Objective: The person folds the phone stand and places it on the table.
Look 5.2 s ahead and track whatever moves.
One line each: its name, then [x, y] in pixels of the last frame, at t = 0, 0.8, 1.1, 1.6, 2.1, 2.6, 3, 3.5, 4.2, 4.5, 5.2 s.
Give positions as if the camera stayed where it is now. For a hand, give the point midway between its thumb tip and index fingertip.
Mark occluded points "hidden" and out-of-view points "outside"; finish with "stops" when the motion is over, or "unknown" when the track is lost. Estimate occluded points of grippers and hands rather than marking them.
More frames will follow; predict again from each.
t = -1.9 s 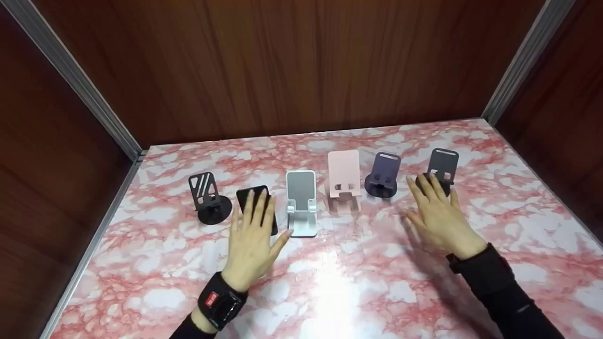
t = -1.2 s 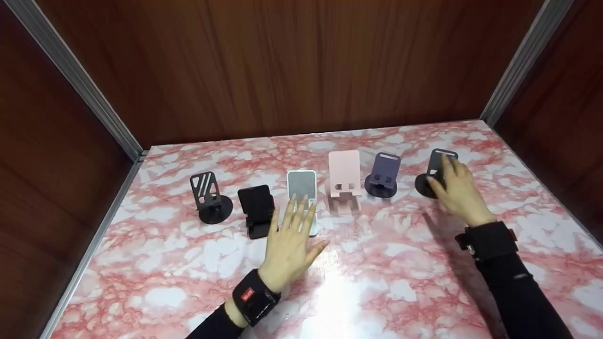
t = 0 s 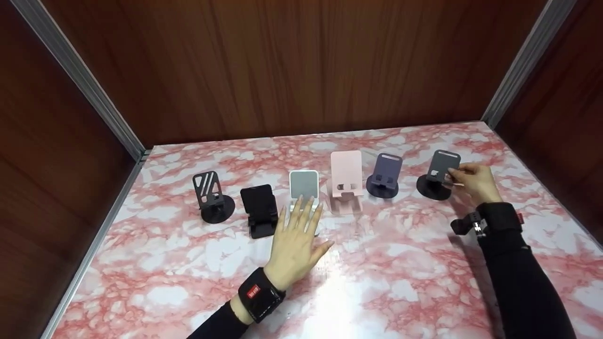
dark gray phone stand with round base: [439, 174] [438, 172] [432, 171] [410, 172] [393, 177] [379, 182] [371, 184] [369, 185] [371, 184] stops
right hand: [453, 168] [453, 168] [448, 166] [428, 167] [410, 171] [396, 178] [392, 179] [391, 182] [392, 184] [392, 186] [393, 191]

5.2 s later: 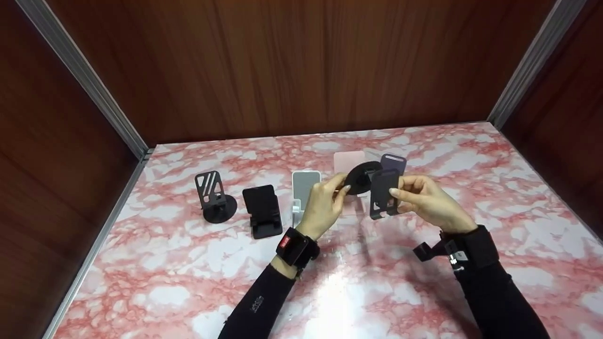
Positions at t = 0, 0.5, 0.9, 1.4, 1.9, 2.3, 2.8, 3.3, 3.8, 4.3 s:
left hand: [357, 179] [357, 179] [357, 181] [357, 179] [359, 181] [358, 184] [359, 188] [367, 188] [367, 191] [367, 193]
right hand: [397, 193] [391, 197] [390, 200] [394, 191] [388, 180] [385, 183] [383, 187] stops

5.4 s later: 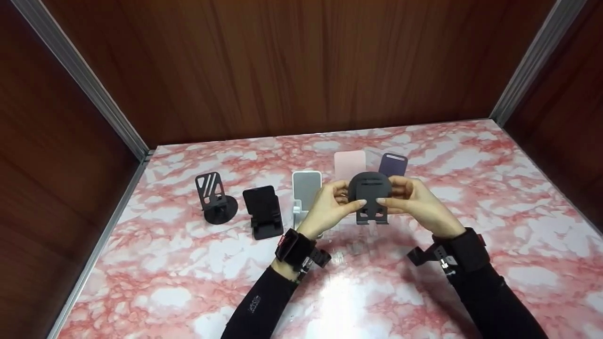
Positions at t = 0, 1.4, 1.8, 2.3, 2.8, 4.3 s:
dark gray phone stand with round base: [370, 196] [413, 207] [428, 207] [440, 207] [440, 205] [427, 207]
right hand: [380, 191] [424, 201] [446, 198] [456, 197] [454, 194] [429, 177]

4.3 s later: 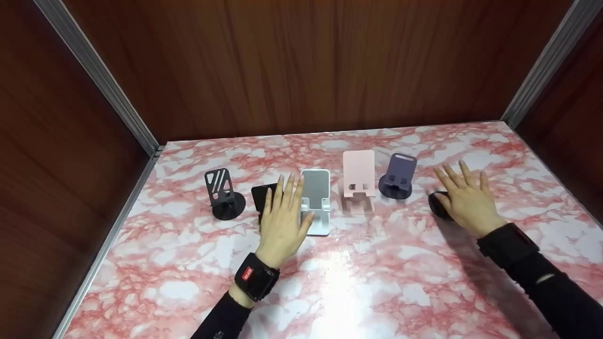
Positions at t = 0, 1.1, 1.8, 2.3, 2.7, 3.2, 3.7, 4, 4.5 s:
purple phone stand: [399, 176] [399, 176] [398, 176] [396, 176] [398, 175] [401, 172] [395, 176] [383, 183] [363, 193]
left hand: [313, 192] [330, 205] unknown
right hand: [439, 178] [424, 166] [416, 168] [412, 170] [414, 168] [419, 164] [417, 168] [404, 174] [384, 186]

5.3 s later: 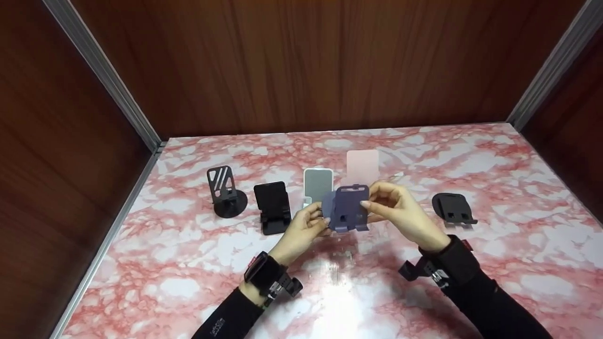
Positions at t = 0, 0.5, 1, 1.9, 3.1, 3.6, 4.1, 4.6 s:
right hand: [368, 201] [368, 205] [367, 205] [367, 214] [367, 206] [357, 203] stops

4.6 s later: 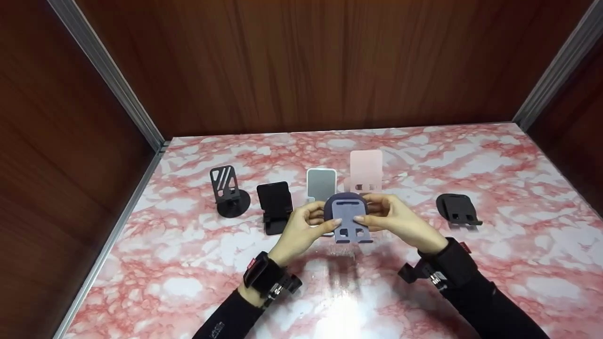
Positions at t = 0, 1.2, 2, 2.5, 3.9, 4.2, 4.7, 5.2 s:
left hand: [344, 213] [345, 216] [346, 217] [346, 219] [345, 223] [346, 221] [346, 211] [339, 197]

